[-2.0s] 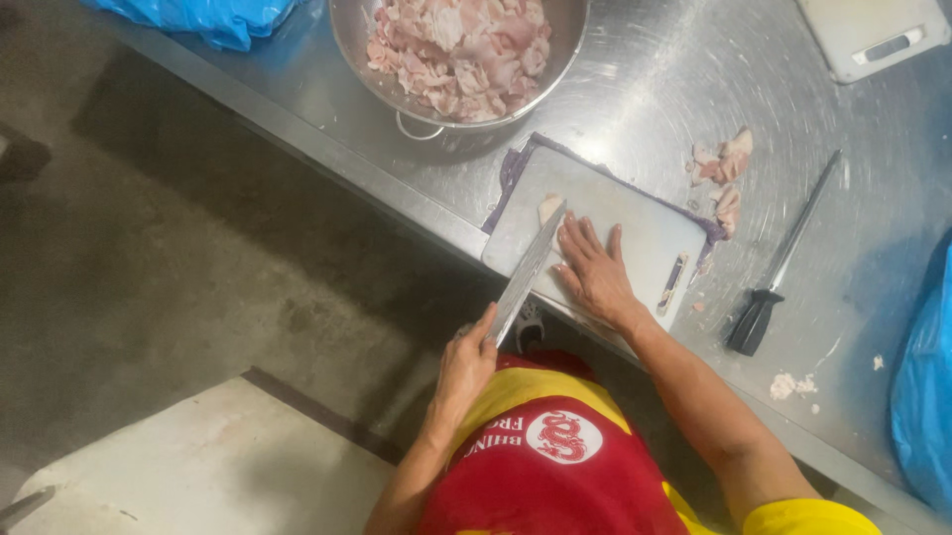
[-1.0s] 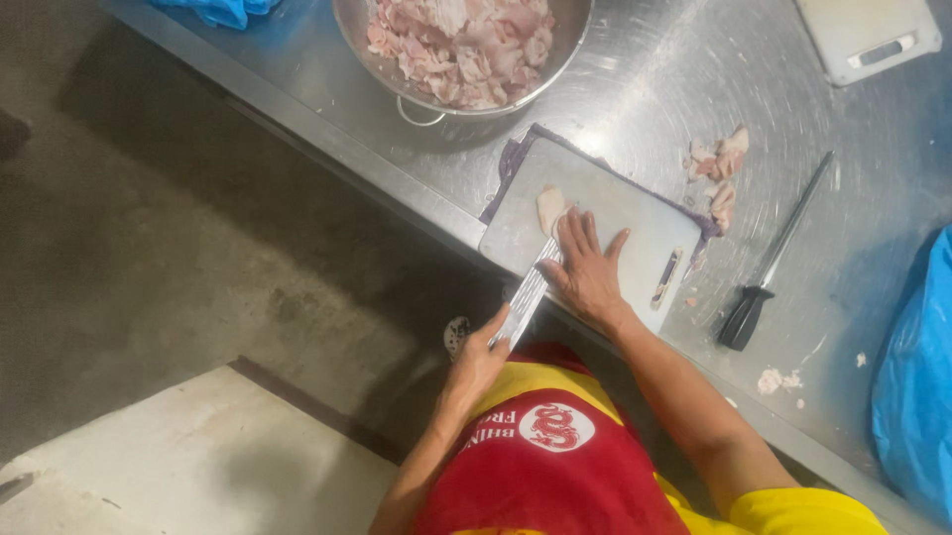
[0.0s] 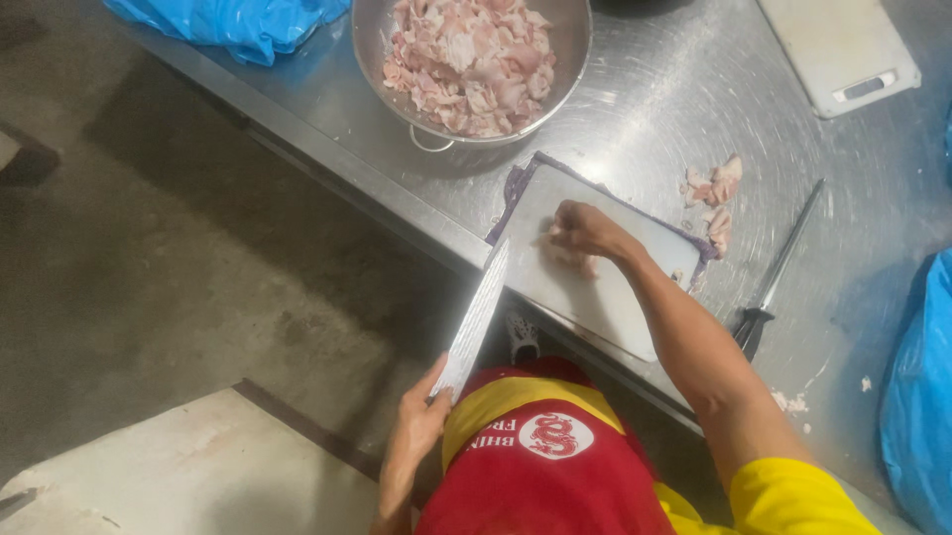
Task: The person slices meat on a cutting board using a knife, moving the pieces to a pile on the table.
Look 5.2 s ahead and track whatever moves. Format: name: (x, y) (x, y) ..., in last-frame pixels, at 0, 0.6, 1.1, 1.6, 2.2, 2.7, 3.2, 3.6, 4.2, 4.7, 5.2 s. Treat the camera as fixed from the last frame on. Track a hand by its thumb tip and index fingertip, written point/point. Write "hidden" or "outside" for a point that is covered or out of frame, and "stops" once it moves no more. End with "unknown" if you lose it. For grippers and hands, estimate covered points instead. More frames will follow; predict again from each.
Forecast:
large kitchen knife: (469, 331) (506, 299) (524, 280) (539, 272) (522, 353) (526, 346) (528, 351) (528, 357) (468, 348) (452, 324) (466, 307)
pale fatty meat piece: (567, 248) (554, 236) (537, 225) (538, 225) (554, 251) (559, 259) (560, 257) (561, 263) (578, 268) (486, 86) hidden
long pink meat strip: (720, 227) (720, 227) (720, 227) (720, 227) (720, 227) (720, 227) (720, 227) (720, 227) (720, 227) (720, 227) (701, 218)
left hand: (447, 391)/(443, 357) (479, 356)/(473, 321) (496, 328)/(498, 295) (516, 315)/(517, 283) (491, 388)/(498, 351) (487, 393)/(495, 355) (498, 383)/(505, 347) (493, 395)/(501, 356) (440, 405)/(437, 368) (436, 392)/(425, 357) (446, 369)/(437, 334)
right hand: (551, 239)/(556, 226) (584, 280)/(579, 257) (550, 278)/(561, 240) (546, 280)/(562, 239) (577, 263)/(592, 236) (584, 287)/(593, 291) (579, 285)/(595, 289) (596, 286)/(605, 284) (613, 270)/(611, 256) (572, 138)/(579, 126) (701, 229)/(699, 224)

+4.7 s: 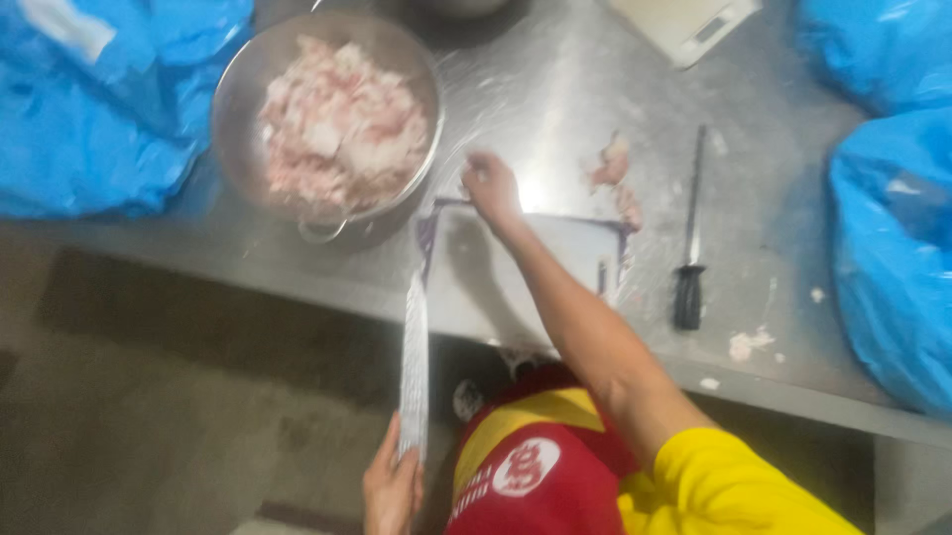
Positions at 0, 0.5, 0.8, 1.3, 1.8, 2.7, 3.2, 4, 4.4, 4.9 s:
large kitchen knife: (414, 379) (422, 358) (455, 337) (450, 341) (454, 346) (476, 300) (473, 401) (417, 391) (419, 356) (464, 341)
long pink meat strip: (628, 207) (611, 207) (547, 244) (464, 278) (457, 275) (454, 274) (473, 280) (483, 289) (471, 275) (460, 266)
left hand: (415, 451)/(397, 420) (419, 425)/(402, 393) (446, 409)/(434, 372) (434, 405)/(425, 370) (439, 408)/(431, 369) (475, 357)/(463, 325) (459, 452)/(454, 410) (419, 460)/(403, 424) (421, 425)/(402, 391) (449, 396)/(438, 356)
right hand: (467, 173)/(472, 159) (617, 215)/(615, 211) (553, 234)/(542, 235) (496, 297)/(492, 273) (483, 320)/(483, 280) (470, 327)/(485, 276) (483, 298)/(511, 260) (469, 284)/(470, 271) (507, 281)/(515, 276) (496, 323)/(493, 283)

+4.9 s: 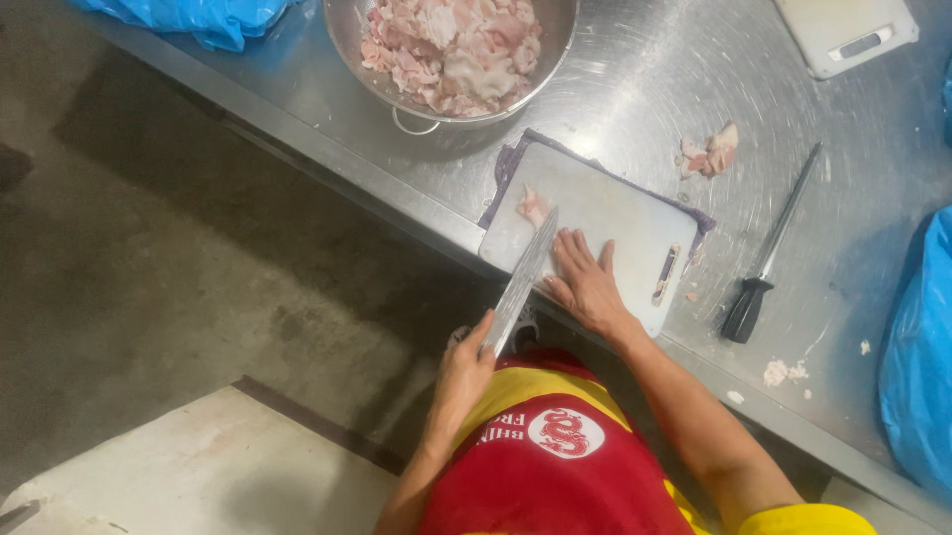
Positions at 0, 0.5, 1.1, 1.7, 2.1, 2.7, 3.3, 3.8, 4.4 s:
large kitchen knife: (518, 290) (515, 309) (537, 296) (520, 346) (524, 335) (524, 340) (480, 350) (460, 332) (419, 346)
long pink meat strip: (534, 211) (537, 212) (538, 216) (548, 223) (551, 227) (547, 226) (562, 234) (553, 41) hidden
left hand: (489, 340)/(488, 298) (491, 354)/(490, 317) (517, 341)/(515, 305) (488, 395)/(492, 353) (474, 400)/(487, 356) (473, 407)/(492, 360) (448, 419)/(446, 376) (451, 395)/(433, 358) (418, 400)/(402, 368)
right hand: (550, 279)/(558, 238) (543, 282)/(559, 239) (537, 281)/(564, 236) (567, 260)/(594, 230) (576, 263)/(609, 244) (576, 266)/(590, 261) (594, 243)/(581, 230) (558, 15)/(553, 16) (691, 170)/(688, 175)

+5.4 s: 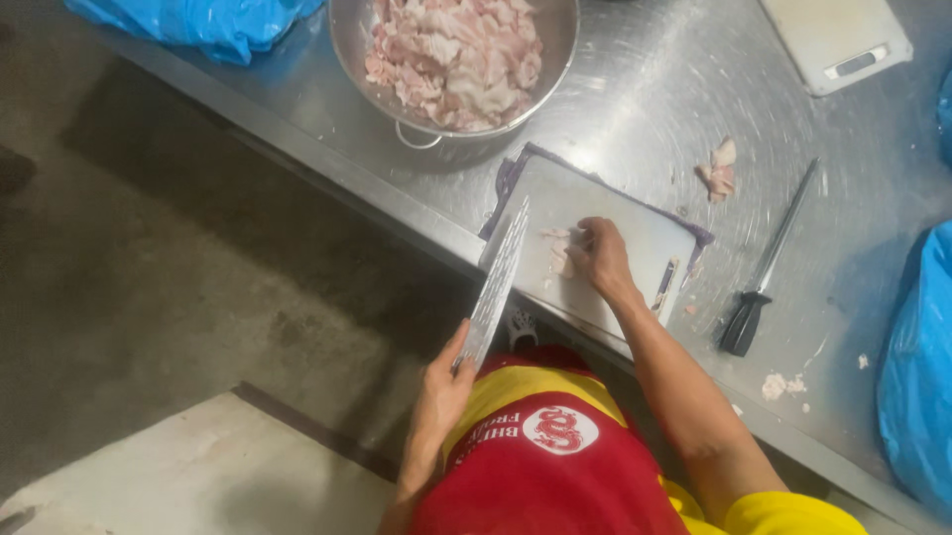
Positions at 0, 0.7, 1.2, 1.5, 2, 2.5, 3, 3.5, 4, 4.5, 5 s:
large kitchen knife: (489, 300) (537, 263) (533, 286) (523, 323) (497, 359) (468, 325) (479, 327) (475, 319) (462, 325) (488, 309) (489, 309)
thin pink meat scrap: (564, 253) (553, 273) (553, 269) (560, 252) (570, 255) (547, 268) (567, 275) (575, 153) hidden hidden hidden
small pink meat chunk: (717, 180) (717, 180) (717, 180) (717, 180) (717, 180) (717, 180) (717, 180) (717, 180) (718, 173) (606, 230) (561, 238)
left hand: (470, 357)/(462, 317) (512, 319)/(513, 284) (508, 336)/(510, 301) (502, 361)/(505, 324) (465, 398)/(471, 357) (451, 383)/(444, 346) (465, 385)/(457, 347) (464, 385)/(453, 349) (451, 389)/(441, 353) (476, 369)/(464, 333) (476, 368)/(466, 331)
right hand: (573, 249)/(582, 226) (547, 288)/(560, 250) (542, 291)/(558, 249) (541, 284)/(563, 246) (611, 254)/(612, 246) (542, 282)/(545, 254) (569, 283)/(565, 276) (595, 169)/(612, 148) (700, 175)/(708, 175) (621, 218)/(603, 215) (649, 188)/(634, 189)

